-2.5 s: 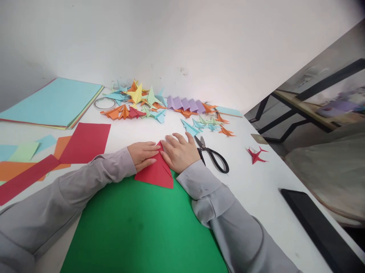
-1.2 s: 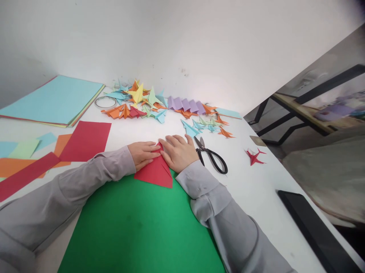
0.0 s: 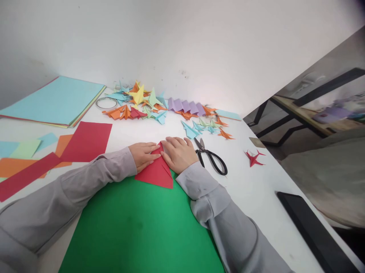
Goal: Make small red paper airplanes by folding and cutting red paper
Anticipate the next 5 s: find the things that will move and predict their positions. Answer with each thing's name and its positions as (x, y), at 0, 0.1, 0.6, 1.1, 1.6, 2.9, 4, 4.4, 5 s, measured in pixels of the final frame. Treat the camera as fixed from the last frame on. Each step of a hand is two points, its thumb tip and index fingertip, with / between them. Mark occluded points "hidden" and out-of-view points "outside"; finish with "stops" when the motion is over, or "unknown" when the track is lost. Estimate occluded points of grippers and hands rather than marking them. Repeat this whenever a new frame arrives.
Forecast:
left hand: (152, 161)/(160, 156) (153, 161)/(160, 157) (153, 160)/(161, 156) (154, 161)/(160, 152) (153, 159)/(160, 153) (152, 159)/(159, 153) (151, 158)/(159, 152) (147, 164)/(155, 157) (132, 180)/(143, 172)

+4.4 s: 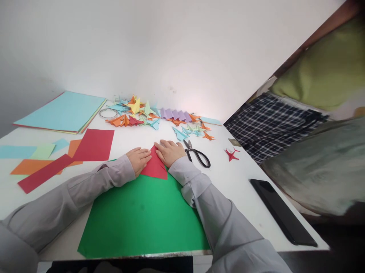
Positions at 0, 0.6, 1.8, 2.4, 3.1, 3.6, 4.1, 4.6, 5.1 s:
red folded paper airplane in progress: (155, 166) (153, 164) (155, 165) (155, 166) (155, 167) (154, 172) (154, 181) stops
left hand: (146, 162)/(152, 157) (135, 175)/(143, 169) (148, 161)/(154, 159) (152, 158)/(154, 158) (154, 159)/(149, 154) (165, 155)/(159, 157) (164, 157)/(164, 160) (164, 158)/(160, 162) (165, 154)/(162, 160)
right hand: (156, 151)/(154, 143) (156, 150)/(154, 143) (158, 149)/(155, 143) (158, 147)/(155, 142) (158, 146)/(160, 147) (155, 147)/(164, 152) (153, 149)/(161, 156) (159, 139)/(162, 154) (159, 140)/(162, 155)

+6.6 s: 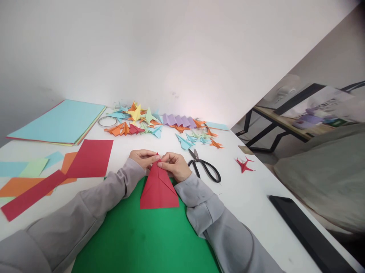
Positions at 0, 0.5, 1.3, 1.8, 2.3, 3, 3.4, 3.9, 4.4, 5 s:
red folded paper airplane in progress: (159, 187) (156, 191) (156, 173) (162, 174) (165, 171) (162, 199) (159, 195) (148, 173) (142, 169) (158, 198)
left hand: (162, 157)/(158, 155) (163, 159)/(156, 161) (161, 156)/(155, 157) (164, 164)/(156, 169) (167, 162)/(144, 168) (166, 165)/(152, 170) (164, 159)/(152, 166) (146, 141)/(134, 149) unknown
right hand: (157, 163)/(163, 163) (153, 166)/(162, 169) (158, 160)/(164, 163) (165, 153)/(168, 157) (169, 148)/(171, 152) (150, 175)/(148, 174) (152, 166)/(156, 177) (157, 163)/(168, 178) (164, 159)/(176, 176) (151, 171)/(156, 179)

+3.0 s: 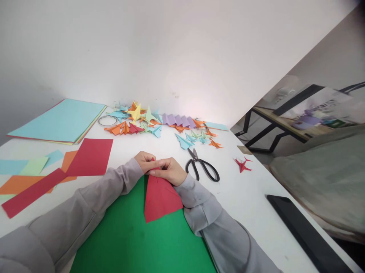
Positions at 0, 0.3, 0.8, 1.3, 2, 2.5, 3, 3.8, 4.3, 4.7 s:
red folded paper airplane in progress: (161, 197) (158, 194) (147, 172) (142, 168) (157, 196) (158, 196) (156, 165) (153, 159) (153, 155) (153, 155)
left hand: (166, 164)/(152, 169) (163, 158)/(151, 165) (146, 140)/(134, 148) unknown
right hand: (149, 173)/(148, 173) (152, 165)/(155, 176) (156, 162)/(167, 177) (163, 158)/(175, 175) (150, 170)/(155, 178) (152, 169)/(157, 176) (164, 155)/(164, 154) (159, 167)/(156, 166) (159, 158)/(158, 158) (158, 159)/(158, 159)

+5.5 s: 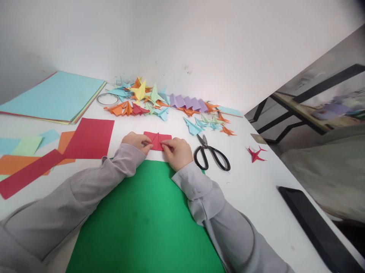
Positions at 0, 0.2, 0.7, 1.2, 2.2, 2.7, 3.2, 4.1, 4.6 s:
left hand: (150, 145)/(151, 143) (150, 146)/(150, 144) (150, 146)/(152, 146) (151, 146)/(152, 146) (151, 148)/(159, 144) (150, 148)/(159, 144) (149, 147)/(157, 142) (157, 161)/(157, 151) (151, 158)/(156, 151)
right hand: (163, 145)/(160, 144) (163, 145)/(159, 144) (162, 145)/(159, 143) (163, 145)/(159, 144) (164, 147)/(161, 146) (166, 152)/(157, 150) (162, 153)/(157, 153) (159, 155)/(155, 153) (166, 156)/(160, 155)

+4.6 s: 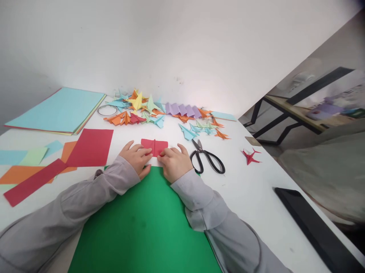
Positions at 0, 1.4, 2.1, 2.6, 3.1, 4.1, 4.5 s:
left hand: (149, 164)/(153, 157) (146, 155)/(147, 155) (152, 151)/(155, 152) (146, 149)/(149, 153) (150, 151)/(153, 155) (153, 154)/(153, 159) (148, 151)/(151, 157)
right hand: (163, 161)/(158, 161) (167, 157)/(160, 157) (158, 152)/(155, 151) (162, 156)/(158, 157) (158, 152)/(157, 157) (156, 156)/(158, 162) (157, 154)/(160, 158)

